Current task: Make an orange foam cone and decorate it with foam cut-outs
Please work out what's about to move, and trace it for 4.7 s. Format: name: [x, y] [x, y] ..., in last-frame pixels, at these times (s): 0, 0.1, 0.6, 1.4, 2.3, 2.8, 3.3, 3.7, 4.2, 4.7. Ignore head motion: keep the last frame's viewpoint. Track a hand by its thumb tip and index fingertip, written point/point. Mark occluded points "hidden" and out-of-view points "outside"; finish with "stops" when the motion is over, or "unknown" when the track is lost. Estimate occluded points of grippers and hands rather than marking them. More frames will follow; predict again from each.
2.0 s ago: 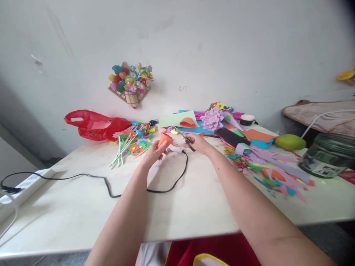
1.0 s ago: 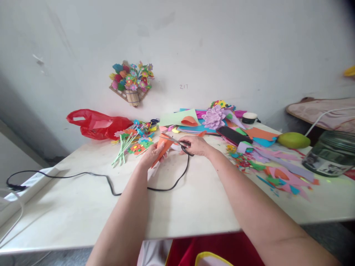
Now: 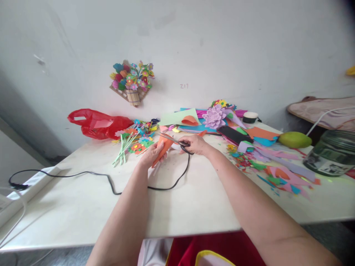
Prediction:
orange foam cone: [162, 149] [162, 148] [162, 147] [161, 140] [156, 139] [154, 139] [147, 139] [146, 139] [141, 138] [144, 134]
black-handled scissors: [178, 143] [178, 143] [180, 141] [188, 136] [200, 139] [207, 141] stops
white hot glue gun: [175, 148] [175, 148] [175, 148] [175, 148] [175, 148] [175, 148] [175, 148] [166, 145] [163, 144] [159, 143]
left hand: [164, 143]/[165, 151] [165, 143]/[165, 151] [164, 142]/[164, 152] [166, 145]/[162, 147] [167, 145]/[161, 144] [163, 143]/[160, 146] [156, 138]/[154, 142] [159, 143]/[154, 141] [154, 139]/[148, 139] [155, 135]/[150, 136]
right hand: [178, 153]/[178, 145] [179, 152]/[179, 145] [177, 151]/[177, 143] [182, 141]/[186, 136] [204, 143]/[206, 140] [188, 152]/[184, 150] [183, 145]/[184, 141] [178, 150]/[178, 146] [173, 150]/[175, 148] [166, 149]/[168, 145]

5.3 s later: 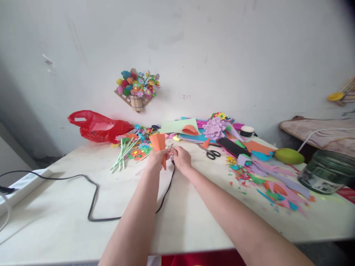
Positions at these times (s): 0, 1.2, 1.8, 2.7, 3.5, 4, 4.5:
orange foam cone: [159, 146] [170, 149] [172, 149] [176, 151] [184, 156] [186, 158] [191, 162]
white hot glue gun: [169, 153] [160, 151] stops
left hand: [171, 149]/[168, 148] [175, 148]/[176, 145] [178, 149]/[179, 145] [166, 144]/[182, 148] [178, 152]/[186, 153] [182, 153]/[186, 155] [177, 157]/[177, 155]
right hand: [174, 151]/[172, 151] [184, 152]/[183, 153] [194, 150]/[191, 150] [201, 146]/[203, 142] [190, 144]/[188, 145] [190, 146]/[189, 148] [192, 148]/[193, 150]

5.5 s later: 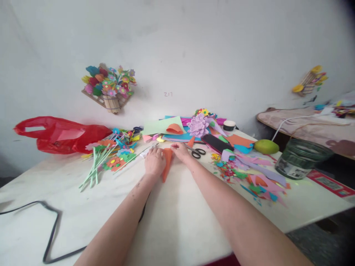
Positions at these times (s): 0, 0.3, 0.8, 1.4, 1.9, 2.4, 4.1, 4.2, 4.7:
bright green foam sheet: [222, 139] [222, 139] hidden hidden [223, 136] [219, 129] [189, 151] [187, 154] [179, 161]
small orange foam offcut strip: [175, 146] [196, 139] [300, 192] stops
left hand: [162, 154]/[163, 152] [173, 155]/[171, 152] [188, 151]/[186, 146] [188, 150]/[186, 147] [186, 150]/[185, 147] [188, 151]/[186, 147] [182, 143]/[178, 144] [181, 144]/[177, 146] [174, 154]/[172, 157]
right hand: [172, 148]/[171, 147] [196, 137]/[195, 140] [227, 140]/[221, 136] [225, 136]/[222, 137] [225, 128]/[222, 126] [224, 128]/[222, 126] [192, 137]/[192, 138] [190, 137]/[190, 138] [183, 142]/[180, 147]

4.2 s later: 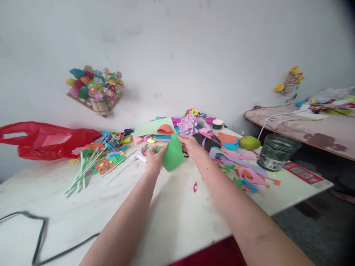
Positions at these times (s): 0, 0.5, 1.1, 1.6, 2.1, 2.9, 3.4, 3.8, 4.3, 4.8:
bright green foam sheet: [172, 154] [165, 161] [159, 146] [158, 144] [158, 150] [162, 148] [163, 149] [160, 154] [159, 146] [158, 146]
left hand: [167, 145]/[165, 147] [161, 154]/[160, 158] [145, 150]/[146, 155] [156, 150]/[158, 154] [159, 154]/[157, 152] [160, 157]/[157, 158] [158, 161]/[158, 159] [159, 161]/[159, 159] [160, 157]/[158, 160] [160, 160]/[158, 160]
right hand: [177, 137]/[178, 138] [169, 143]/[168, 148] [167, 149]/[170, 152] [166, 149]/[169, 152] [165, 153]/[169, 155] [162, 160]/[165, 160] [164, 159]/[164, 160] [166, 157]/[167, 158] [163, 159]/[164, 159] [164, 159]/[164, 161]

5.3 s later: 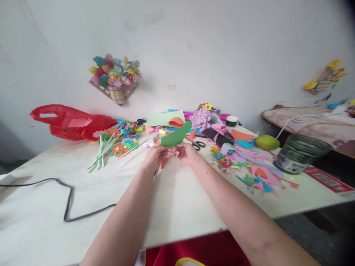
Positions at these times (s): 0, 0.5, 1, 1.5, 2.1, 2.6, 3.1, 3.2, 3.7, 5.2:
bright green foam sheet: [175, 137] [172, 142] [178, 142] [178, 150] [170, 141] [162, 136] [168, 132] [170, 131] [170, 138] [169, 140]
left hand: [169, 149]/[169, 148] [170, 148]/[170, 147] [171, 149]/[171, 148] [170, 147]/[171, 145] [166, 149]/[165, 144] [161, 147]/[159, 144] [166, 145]/[167, 146] [167, 145]/[167, 146] [169, 146]/[167, 144] [170, 144]/[167, 148]
right hand: [177, 146]/[177, 145] [176, 145]/[177, 145] [173, 148]/[173, 148] [174, 143]/[174, 145] [177, 148]/[175, 145] [172, 144]/[177, 143] [169, 146]/[172, 146] [170, 145]/[172, 145] [172, 142]/[175, 144] [169, 146]/[174, 147]

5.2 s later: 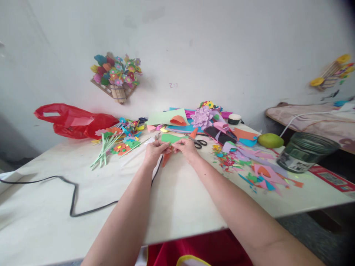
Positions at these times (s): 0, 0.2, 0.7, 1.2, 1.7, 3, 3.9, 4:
bright green foam sheet: [171, 138] [170, 138] [169, 140] [168, 139] [162, 137] [167, 140] [162, 138] [167, 137]
left hand: [171, 143]/[168, 146] [171, 142]/[168, 145] [170, 142]/[165, 143] [169, 140]/[165, 140] [163, 137]/[162, 139] [166, 138]/[164, 143] [165, 137]/[166, 142] [166, 138]/[167, 142]
right hand: [170, 144]/[175, 145] [171, 144]/[176, 144] [171, 143]/[175, 142] [171, 142]/[174, 142] [177, 137]/[178, 143] [174, 139]/[176, 146] stops

